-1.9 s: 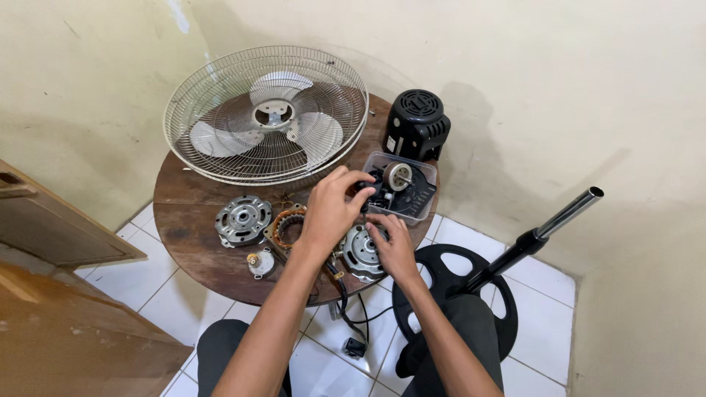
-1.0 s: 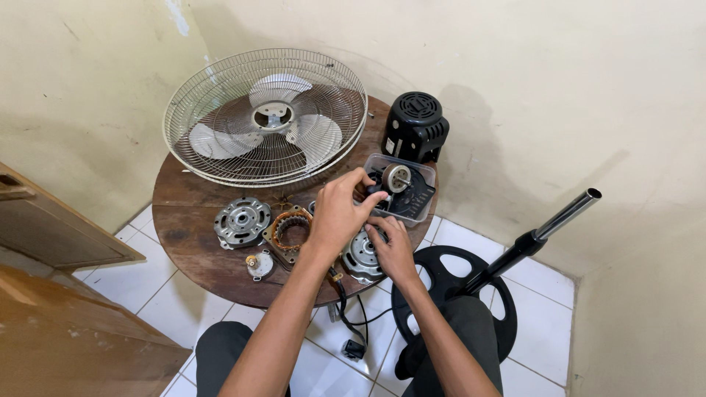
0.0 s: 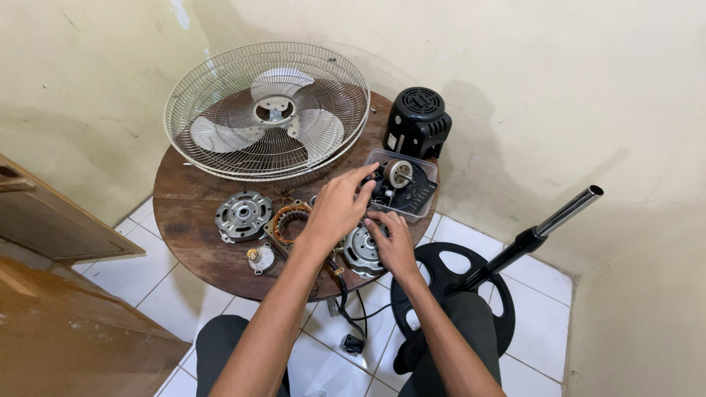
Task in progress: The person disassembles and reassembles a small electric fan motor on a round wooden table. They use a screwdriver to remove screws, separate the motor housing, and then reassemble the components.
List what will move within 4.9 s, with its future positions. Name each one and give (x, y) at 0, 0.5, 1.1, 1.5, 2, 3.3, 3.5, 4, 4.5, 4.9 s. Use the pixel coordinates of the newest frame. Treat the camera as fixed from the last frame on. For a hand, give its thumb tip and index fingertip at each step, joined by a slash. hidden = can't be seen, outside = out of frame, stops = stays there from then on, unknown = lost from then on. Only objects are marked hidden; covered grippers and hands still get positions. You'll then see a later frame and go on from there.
left hand: (372, 184)/(375, 165) (379, 186)/(380, 173) (384, 189)/(377, 177) (380, 188)/(364, 180) (369, 189)/(368, 169) (382, 188)/(371, 173) (384, 189)/(366, 175) (379, 187)/(363, 174) (375, 190)/(381, 177) (370, 183)/(369, 167)
right hand: (366, 222)/(368, 216) (367, 224)/(369, 215) (371, 223)/(369, 213) (370, 222)/(367, 214) (370, 223)/(367, 214) (368, 225)/(367, 217) (367, 224)/(367, 218) (361, 222)/(371, 220) (346, 237)/(368, 217) (344, 242)/(366, 218)

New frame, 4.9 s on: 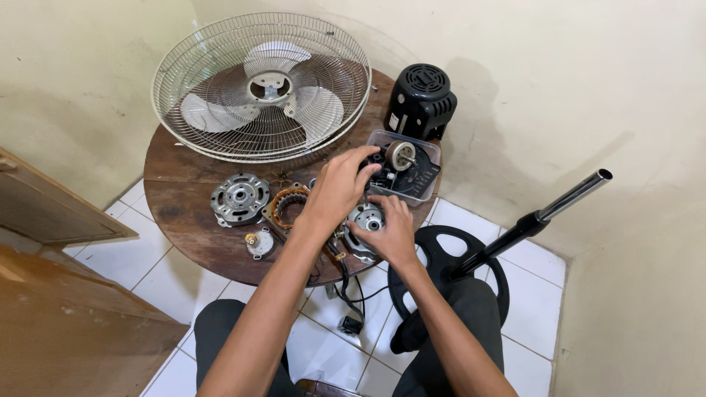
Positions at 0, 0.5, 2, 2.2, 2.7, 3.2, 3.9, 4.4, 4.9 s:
black-handled screwdriver: (367, 170) (375, 176) (376, 178) (375, 178) (375, 180) (370, 180) (377, 179) (385, 174) (375, 179)
left hand: (378, 164)/(377, 147) (391, 174)/(386, 164) (390, 183)/(369, 175) (389, 182)/(374, 172) (388, 185)/(374, 171) (382, 183)/(368, 172) (379, 180)/(387, 157) (395, 177)/(382, 167) (388, 181)/(382, 159)
right hand: (348, 225)/(370, 200) (356, 232)/(371, 207) (356, 231)/(374, 207) (358, 231)/(373, 206) (359, 232)/(375, 202) (363, 234)/(370, 205) (363, 232)/(372, 206) (363, 230)/(373, 200) (374, 204)/(376, 198)

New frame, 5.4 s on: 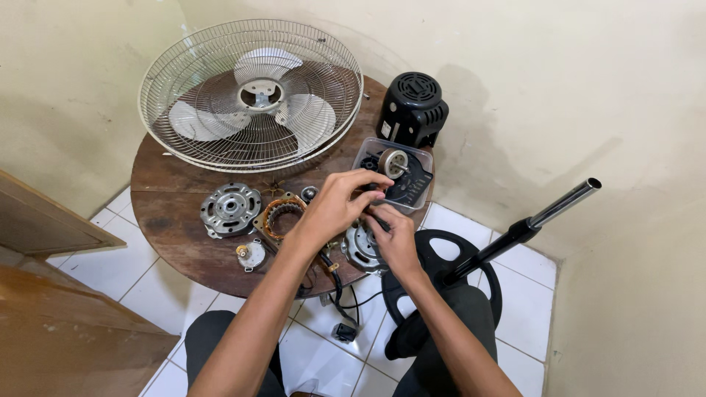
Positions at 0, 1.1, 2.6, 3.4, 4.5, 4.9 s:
black-handled screwdriver: (367, 192) (362, 186) (364, 185) hidden (351, 225) (355, 226)
silver motor end cover: (366, 245) (368, 245) (368, 243) (380, 245) (388, 212) (393, 211)
left hand: (378, 195)/(387, 182) (374, 188)/(370, 172) (375, 188)/(373, 173) (357, 207)/(359, 204) (355, 231)/(366, 207) (368, 226)/(373, 208)
right hand: (367, 219)/(367, 207) (365, 219)/(365, 208) (372, 214)/(367, 206) (367, 254)/(386, 222) (378, 226)/(377, 213) (386, 220)/(384, 212)

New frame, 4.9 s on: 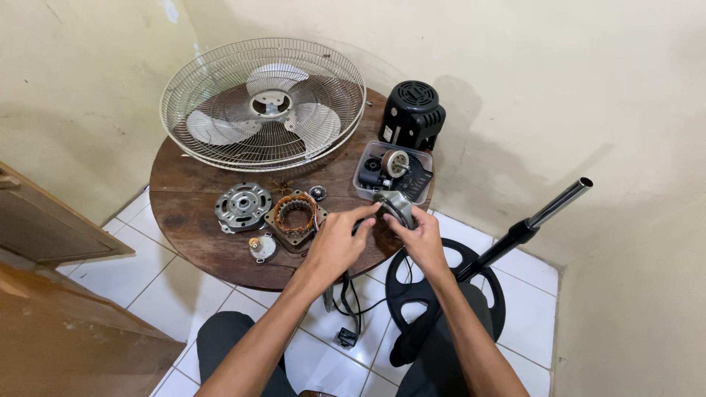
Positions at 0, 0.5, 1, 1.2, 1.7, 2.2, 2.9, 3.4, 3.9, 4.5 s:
black-handled screwdriver: (360, 222) (366, 219) (365, 221) (366, 221) (366, 226) (369, 223) (373, 220) (381, 211) (379, 210) (380, 222)
silver motor end cover: (395, 210) (400, 212) (401, 211) (400, 210) (399, 217) (400, 215) (403, 212) (408, 207) (406, 208) (411, 211)
left hand: (371, 222)/(376, 206) (369, 215)/(381, 205) (376, 219)/(382, 205) (376, 219)/(382, 205) (374, 221)/(366, 240) (377, 221)/(364, 225) (378, 221)/(366, 224) (385, 214)/(379, 220) (383, 214)/(365, 218) (393, 207)/(376, 235)
right hand: (389, 218)/(386, 211) (390, 220)/(390, 215) (391, 220)/(392, 212) (391, 220)/(392, 214) (387, 228)/(396, 194) (388, 225)/(397, 192) (391, 220)/(397, 194) (397, 214)/(404, 187) (393, 213)/(403, 188) (399, 218)/(408, 191)

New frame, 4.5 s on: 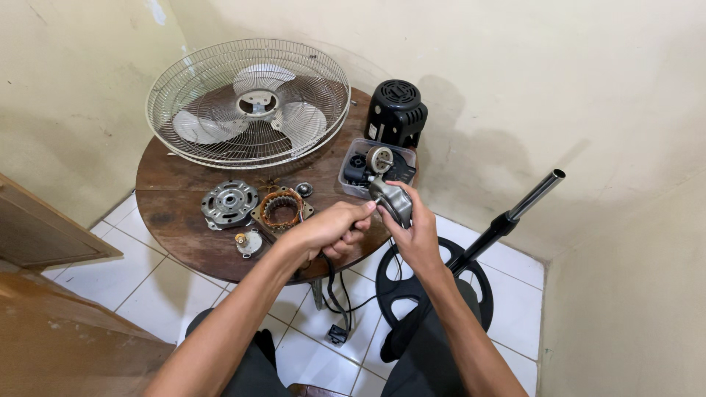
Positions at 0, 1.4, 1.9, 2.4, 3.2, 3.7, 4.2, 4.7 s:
black-handled screwdriver: (362, 214) (367, 212) (364, 217) (362, 215) (374, 211) (395, 202) (402, 193) (395, 194)
silver motor end cover: (392, 203) (405, 201) (403, 202) (399, 206) (409, 202) (428, 196) (427, 197) (427, 201)
left hand: (374, 199)/(358, 227) (372, 217)/(381, 197) (362, 208)/(381, 202) (362, 221)/(374, 200) (378, 205)/(391, 198) (402, 191)/(416, 181) (398, 196)/(411, 179) (391, 204)/(415, 179)
right hand: (380, 210)/(388, 183) (390, 204)/(401, 190) (389, 206)/(400, 191) (384, 210)/(394, 194) (399, 216)/(410, 186) (425, 200)/(423, 195) stops

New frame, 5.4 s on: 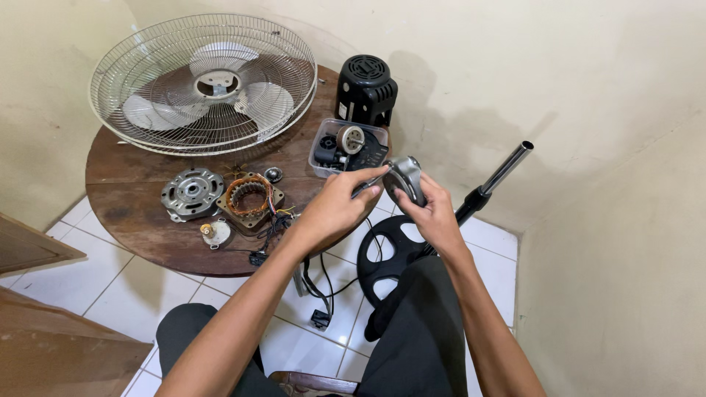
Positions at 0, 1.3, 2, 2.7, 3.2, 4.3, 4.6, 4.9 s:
left hand: (380, 186)/(386, 164) (372, 202)/(377, 169) (379, 194)/(380, 169) (370, 176)/(377, 177) (375, 190)/(372, 179) (368, 179)/(383, 180) (379, 194)/(381, 175) (380, 185)/(389, 177)
right hand: (398, 194)/(398, 186) (391, 196)/(400, 170) (397, 192)/(399, 178) (394, 190)/(396, 179) (390, 193)/(405, 155) stops

